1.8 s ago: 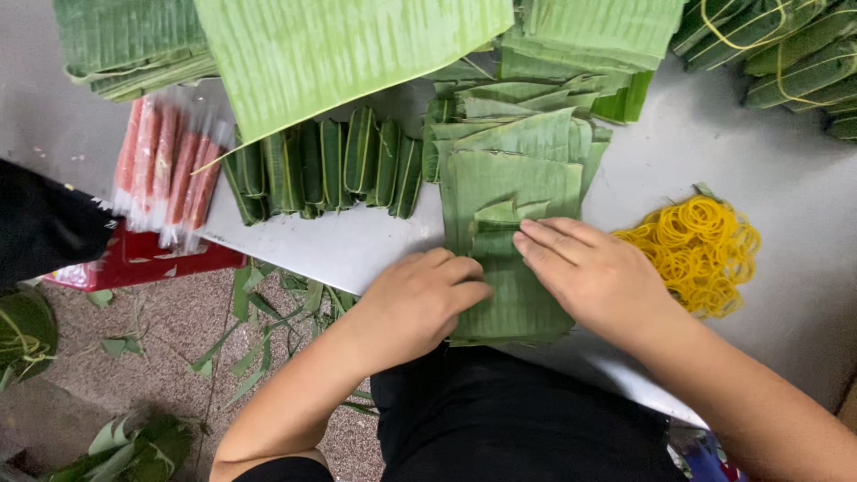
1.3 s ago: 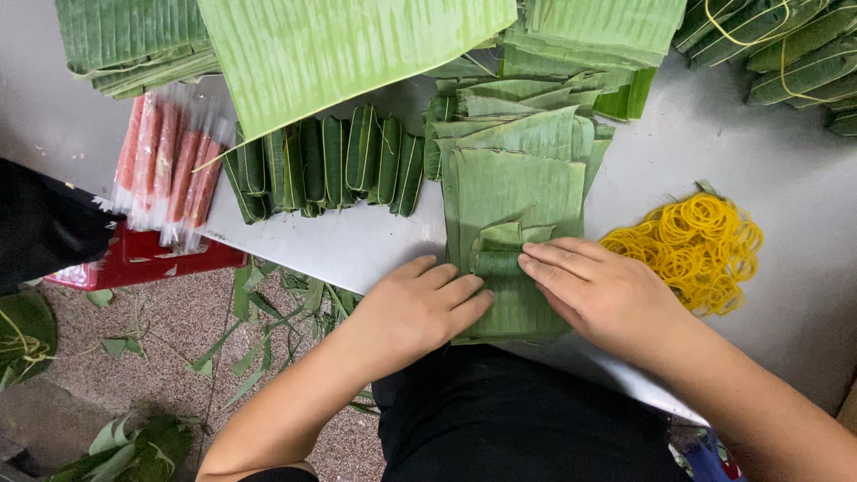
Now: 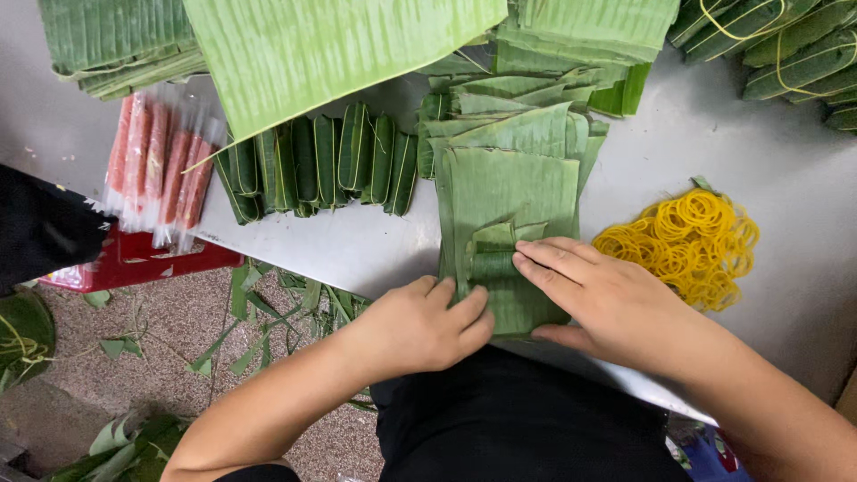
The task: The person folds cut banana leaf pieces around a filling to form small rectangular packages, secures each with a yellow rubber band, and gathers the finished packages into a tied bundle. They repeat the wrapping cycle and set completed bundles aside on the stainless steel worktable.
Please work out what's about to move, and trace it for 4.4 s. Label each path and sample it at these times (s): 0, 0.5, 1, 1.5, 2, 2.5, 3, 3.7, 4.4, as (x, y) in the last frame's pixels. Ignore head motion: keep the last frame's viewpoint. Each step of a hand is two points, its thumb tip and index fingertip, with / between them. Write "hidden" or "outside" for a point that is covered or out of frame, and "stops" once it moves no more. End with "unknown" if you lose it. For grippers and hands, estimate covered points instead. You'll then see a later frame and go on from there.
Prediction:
dark green banana leaf packet: (501, 262) (512, 253) (513, 254) (512, 218) (510, 172) (499, 254) (534, 280) (535, 322) (548, 303)
left hand: (462, 335)/(479, 313) (505, 267)/(500, 242) (503, 279)/(507, 251) (504, 242)/(499, 220) (495, 200)/(500, 152) (496, 278)/(505, 245) (515, 350)/(514, 215) (517, 320)/(558, 305) (513, 296)/(554, 272)
right hand: (544, 337)/(519, 261) (528, 271)/(537, 250) (523, 275)/(522, 242) (530, 237)/(527, 204) (525, 200)/(524, 158) (527, 298)/(535, 222) (543, 340)/(541, 261) (522, 337)/(523, 310) (579, 288)/(557, 270)

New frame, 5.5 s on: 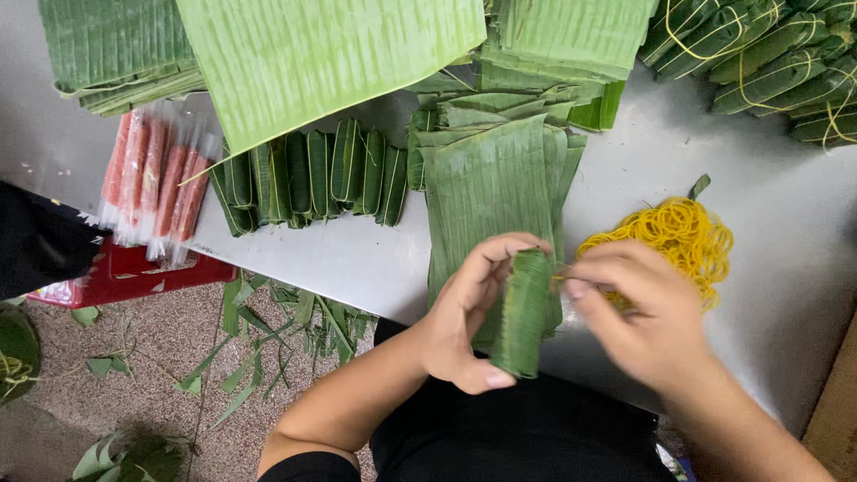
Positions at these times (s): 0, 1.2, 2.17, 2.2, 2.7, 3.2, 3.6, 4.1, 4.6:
dark green banana leaf packet: (522, 313) (457, 253) (488, 318) (481, 323) (315, 187) (309, 181) (303, 175) (295, 168) (295, 168)
large light green banana leaf: (331, 54) (331, 54) (331, 54) (331, 54) (331, 54) (373, 144) (406, 123) (157, 222) (371, 176)
torn light green banana leaf strip: hidden hidden hidden hidden hidden hidden hidden (709, 130) (441, 148)
yellow rubber band: (560, 278) (496, 285) (517, 310) (517, 314) hidden hidden hidden hidden hidden
left hand: (506, 385)/(524, 245) (459, 290)/(482, 213) (498, 379)/(502, 258) (490, 387)/(501, 266) (359, 224)/(300, 167) (330, 188)/(330, 161) (332, 212)/(336, 185) (164, 195)/(165, 146) (388, 202)/(407, 178)
right hand: (579, 290)/(578, 277) (510, 370)/(505, 333) (520, 292)/(492, 269) (520, 283)/(492, 271) (452, 68)/(437, 100) (542, 237)/(524, 223) (586, 162)/(570, 153) (636, 228)/(621, 168) (531, 227)/(531, 245)

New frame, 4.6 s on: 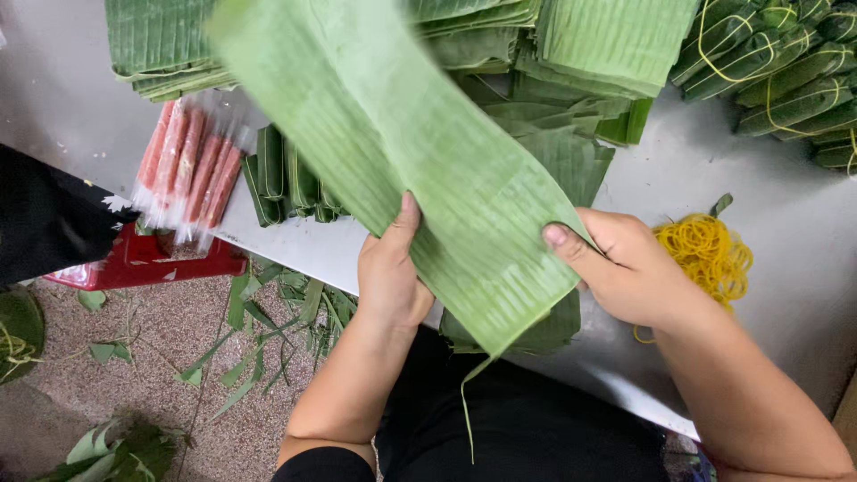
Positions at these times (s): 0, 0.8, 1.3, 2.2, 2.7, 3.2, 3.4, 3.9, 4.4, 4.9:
large light green banana leaf: (402, 174) (162, 302) (312, 164) (261, 165) (286, 185) (139, 392) (119, 292) (306, 162) (531, 314) (523, 352)
torn light green banana leaf strip: (462, 154) (651, 21) (580, 29) (454, 43) hidden hidden hidden (453, 38) (462, 41) (462, 41)
left hand: (409, 203)/(428, 182) (97, 315)/(98, 289) (374, 265)/(382, 243) (350, 265)/(372, 260) (296, 207)/(305, 163) (15, 434)/(4, 380) (163, 315)/(160, 283) (363, 229)/(350, 192) (469, 220)/(510, 223) (550, 334)/(552, 323)
right hand: (549, 236)/(546, 254) outside/(699, 16) outside/(460, 18) (496, 119)/(463, 114) (473, 282)/(463, 280) (400, 367)/(361, 305) (380, 342)/(347, 298) (472, 22)/(456, 19) (534, 312)/(499, 268) (552, 292)/(577, 284)

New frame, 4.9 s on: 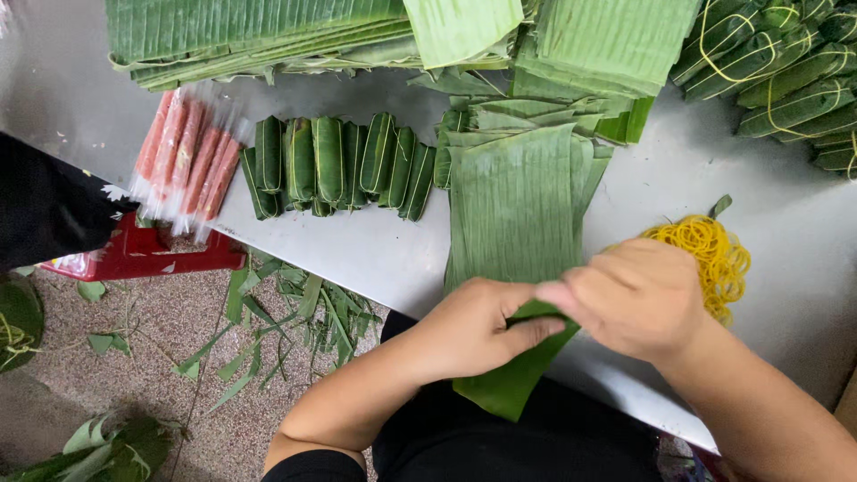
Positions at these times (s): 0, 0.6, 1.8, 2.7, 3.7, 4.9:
large light green banana leaf: (520, 351) (568, 215) (513, 242) (511, 245) (513, 217) (512, 250)
pink filling stick in plastic: hidden hidden (463, 282) (501, 286) hidden hidden
left hand: (547, 333)/(549, 322) (489, 344)/(514, 319) (439, 283)/(443, 270) (492, 329)/(496, 295) (497, 256)/(492, 235) (504, 274)/(510, 259)
right hand: (550, 291)/(575, 284) (581, 284)/(563, 272) (522, 320)/(517, 277) (531, 335)/(523, 293) (543, 258)/(525, 228) (529, 278)/(534, 262)

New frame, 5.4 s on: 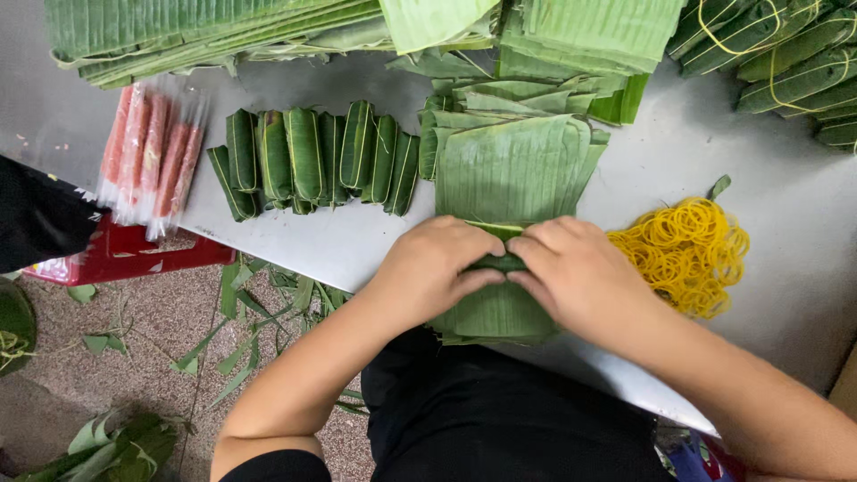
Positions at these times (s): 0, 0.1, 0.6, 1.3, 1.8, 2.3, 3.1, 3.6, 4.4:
banana leaf wrapper sheet: (506, 221) (505, 221) (505, 206) (496, 170) (485, 217) (494, 282) (502, 334) (505, 302) (517, 300)
left hand: (498, 283)/(497, 252) (498, 267)/(494, 242) (484, 257)/(487, 224) (485, 203)/(477, 167) (494, 235)/(475, 174) (497, 284)/(496, 235) (491, 318)/(527, 264) (507, 355)/(501, 237) (518, 346)/(511, 237)
right hand: (516, 283)/(514, 248) (516, 272)/(516, 239) (509, 251)/(507, 214) (528, 219)/(510, 174) (515, 238)/(508, 174) (501, 322)/(492, 259) (498, 323)/(491, 301) (541, 273)/(529, 230) (637, 238)/(643, 222)

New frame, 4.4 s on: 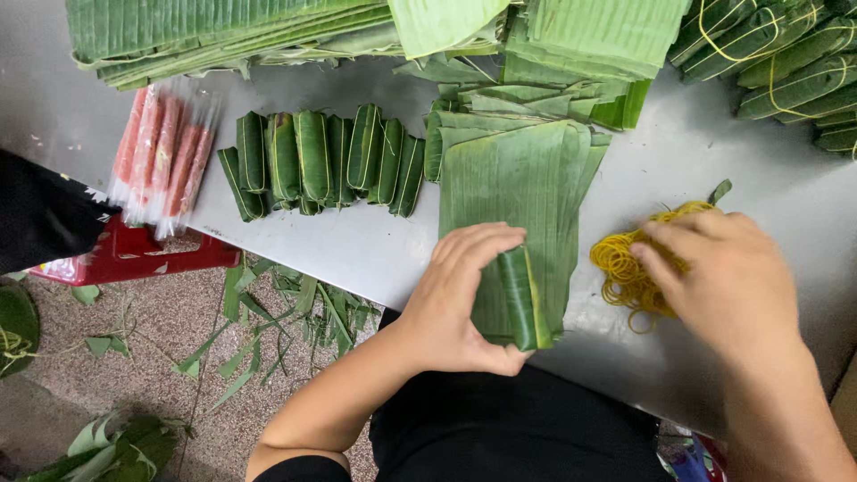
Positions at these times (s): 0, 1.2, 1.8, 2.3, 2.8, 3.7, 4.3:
banana leaf wrapper sheet: (522, 297) (474, 285) (479, 354) (492, 284) (469, 248) (502, 306) (341, 162)
yellow rubber band: hidden (518, 266) (543, 266) (543, 246) (486, 287) (531, 311) hidden
left hand: (521, 349)/(515, 240) (458, 336)/(493, 218) (445, 410)/(511, 282) (493, 327)/(488, 227) (461, 280)/(492, 209) (521, 369)/(515, 238) (360, 226)/(322, 138)
right hand: (640, 243)/(646, 227) (518, 275)/(520, 263) (568, 245)/(553, 267) (624, 272)/(573, 251) (501, 337)/(507, 315) (531, 308)/(499, 267) (495, 56)/(458, 85)

